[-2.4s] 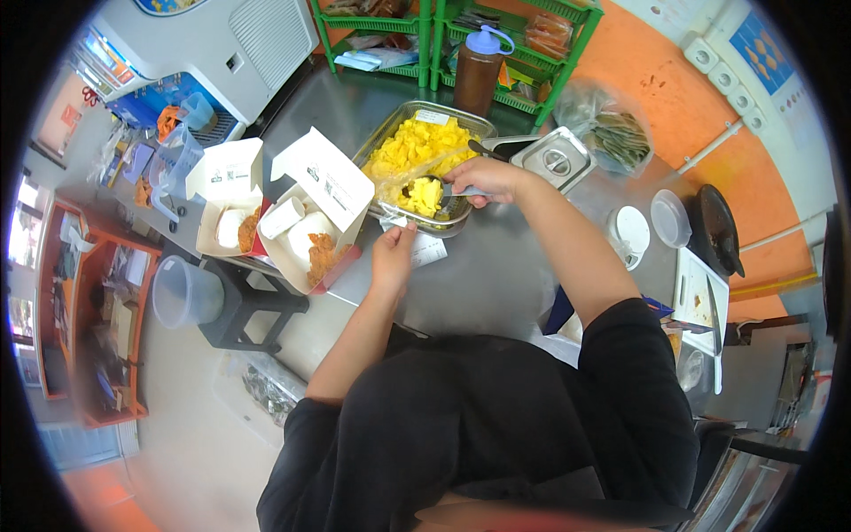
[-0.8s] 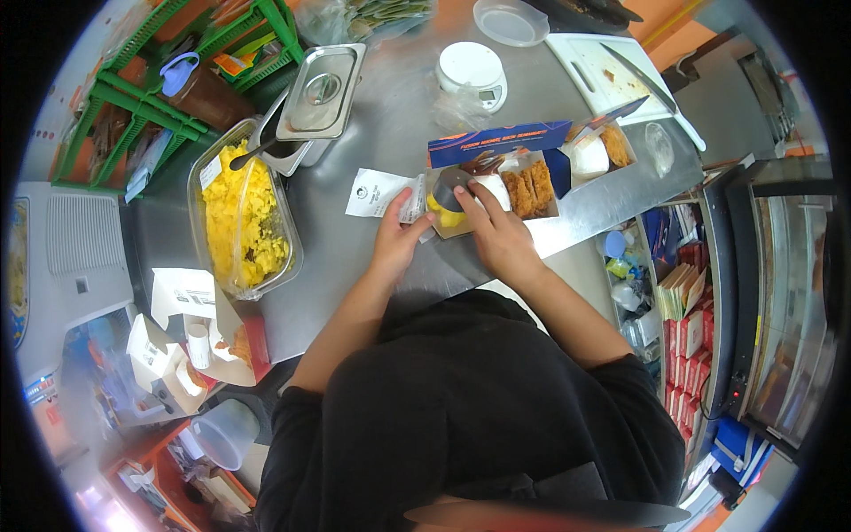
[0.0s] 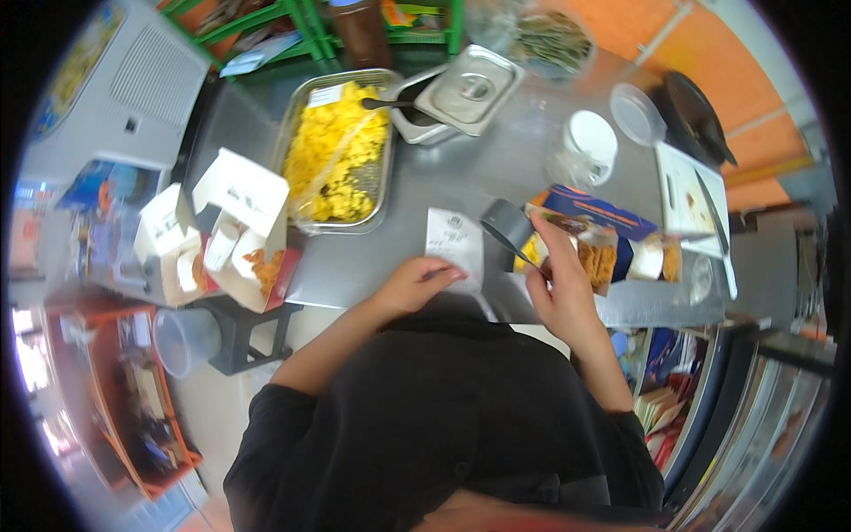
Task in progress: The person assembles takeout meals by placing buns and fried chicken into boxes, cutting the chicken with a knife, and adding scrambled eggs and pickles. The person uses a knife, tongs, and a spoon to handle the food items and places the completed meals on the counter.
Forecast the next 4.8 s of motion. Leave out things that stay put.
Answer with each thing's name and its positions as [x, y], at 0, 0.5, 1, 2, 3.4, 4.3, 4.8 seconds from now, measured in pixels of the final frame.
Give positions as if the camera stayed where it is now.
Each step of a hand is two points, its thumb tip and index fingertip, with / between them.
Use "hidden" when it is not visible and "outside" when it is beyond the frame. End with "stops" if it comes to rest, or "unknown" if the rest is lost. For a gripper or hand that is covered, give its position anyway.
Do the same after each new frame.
metal serving scoop: [509, 226] [369, 123] [330, 161] [363, 176] [356, 178] [365, 191] [359, 175]
white paper receipt: [455, 245] [354, 238] [361, 237] [378, 238] [375, 252] [408, 244] [403, 245]
left hand: [455, 279]/[461, 277] [335, 226]/[347, 228] [340, 222]/[348, 226] [344, 223]/[349, 221] [348, 242]/[353, 236] [376, 231]/[388, 229] [370, 233]/[383, 229]
right hand: [532, 270]/[533, 218] [375, 139]/[375, 117] [354, 167]/[334, 146] [372, 172]/[367, 165] [373, 178]/[364, 177] [382, 191]/[371, 189] [378, 179]/[358, 165]

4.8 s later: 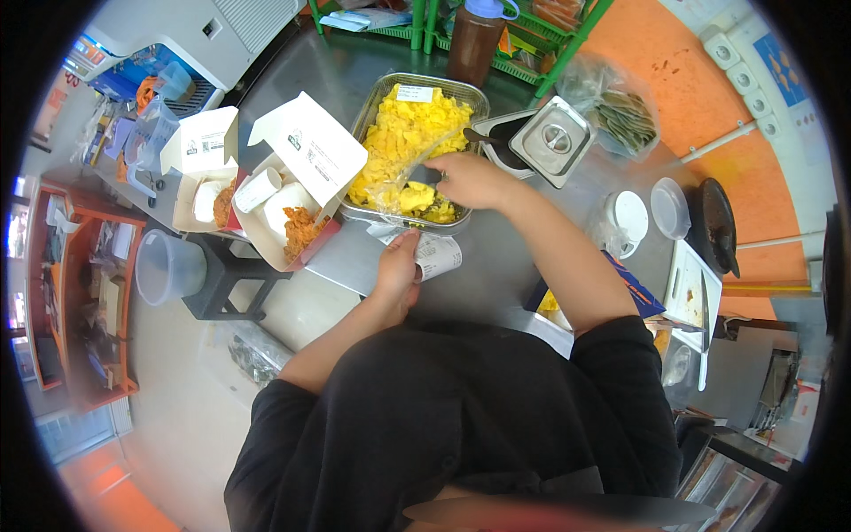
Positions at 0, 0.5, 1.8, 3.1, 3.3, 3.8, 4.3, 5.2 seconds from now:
metal serving scoop: [425, 174] [424, 207] [452, 187] [623, 367] [639, 367] [645, 343] [632, 313] [643, 316]
white paper receipt: [437, 254] [442, 253] [424, 263] [515, 247] stops
scrambled egg portion: hidden hidden [439, 184] [632, 359] [648, 361] [650, 338] [622, 332] [628, 333]
left hand: [412, 232]/[424, 233] [417, 231]/[428, 234] [407, 234]/[417, 241] [485, 247]/[487, 207] [560, 337]/[577, 329] [596, 339]/[607, 323] [600, 342]/[603, 331] [606, 362]/[611, 348]
right hand: [443, 186]/[427, 165] [446, 216]/[425, 195] [480, 188]/[465, 176] [630, 392]/[630, 372] [643, 389]/[642, 370] [655, 360]/[649, 342] [631, 340]/[640, 319] [643, 343]/[650, 319]

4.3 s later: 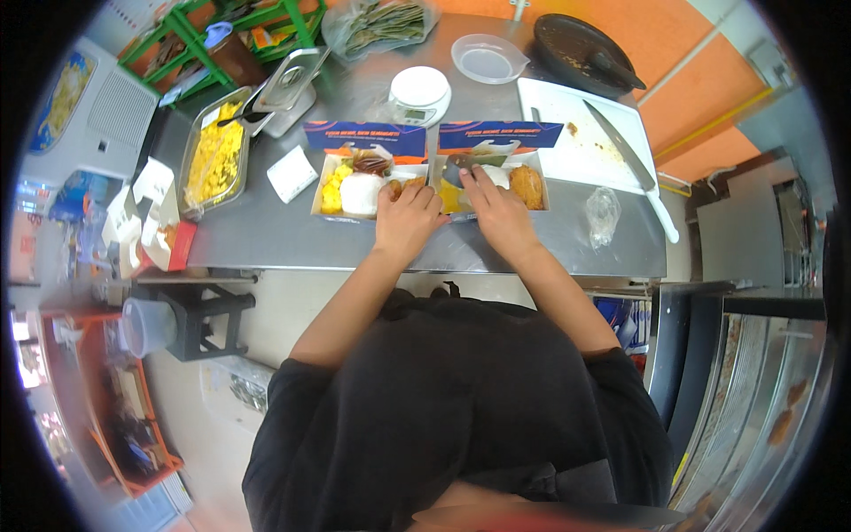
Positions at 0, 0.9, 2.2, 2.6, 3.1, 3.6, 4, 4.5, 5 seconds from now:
metal serving scoop: [457, 170] [484, 170] [220, 181] [223, 172] [233, 156] [235, 174] [231, 171] [243, 162] [244, 168]
left hand: [445, 222]/[433, 207] [447, 237]/[439, 218] [218, 211]/[220, 215] [207, 206]/[209, 207] [210, 209]/[211, 211] [209, 206]/[210, 209] [210, 206]/[211, 208] [218, 214]/[220, 218] [217, 214]/[220, 217]
right hand: [486, 204]/[469, 171] [501, 199]/[504, 171] [230, 177]/[221, 172] [229, 175]/[229, 165] [238, 162]/[239, 151] [244, 171]/[241, 168] [235, 164]/[243, 167] [246, 169]/[254, 155] [250, 171]/[256, 164]

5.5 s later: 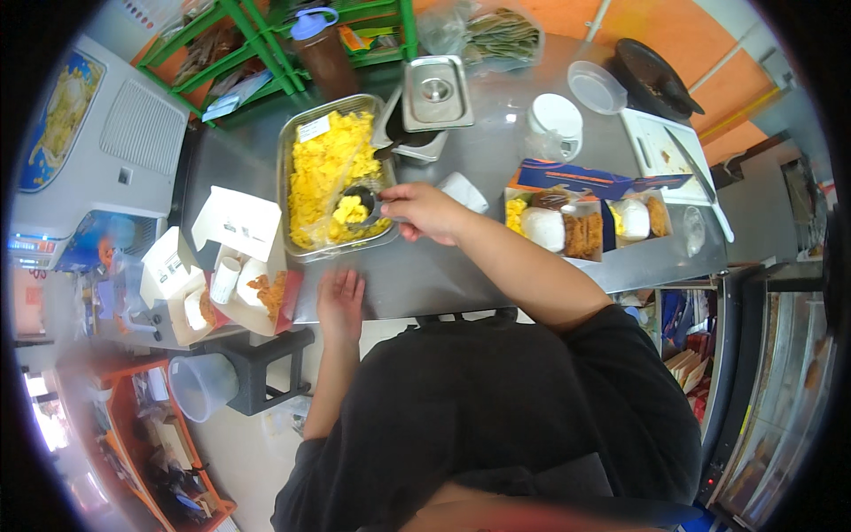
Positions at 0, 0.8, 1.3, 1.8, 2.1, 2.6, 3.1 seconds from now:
metal serving scoop: [362, 207] [633, 211] [627, 215] [619, 222] [592, 219] [634, 225] [636, 225]
left hand: [328, 274]/[335, 271] [600, 269]/[615, 244] [597, 279]/[612, 249] [596, 297]/[607, 286] [532, 306]/[542, 296] [508, 298]/[516, 293] [522, 298]/[529, 291]
right hand: [382, 211]/[377, 203] [639, 227]/[639, 204] [640, 231]/[635, 212] [636, 242]/[630, 217] [616, 236]/[607, 212] [639, 250]/[649, 226] [641, 248]/[649, 224]

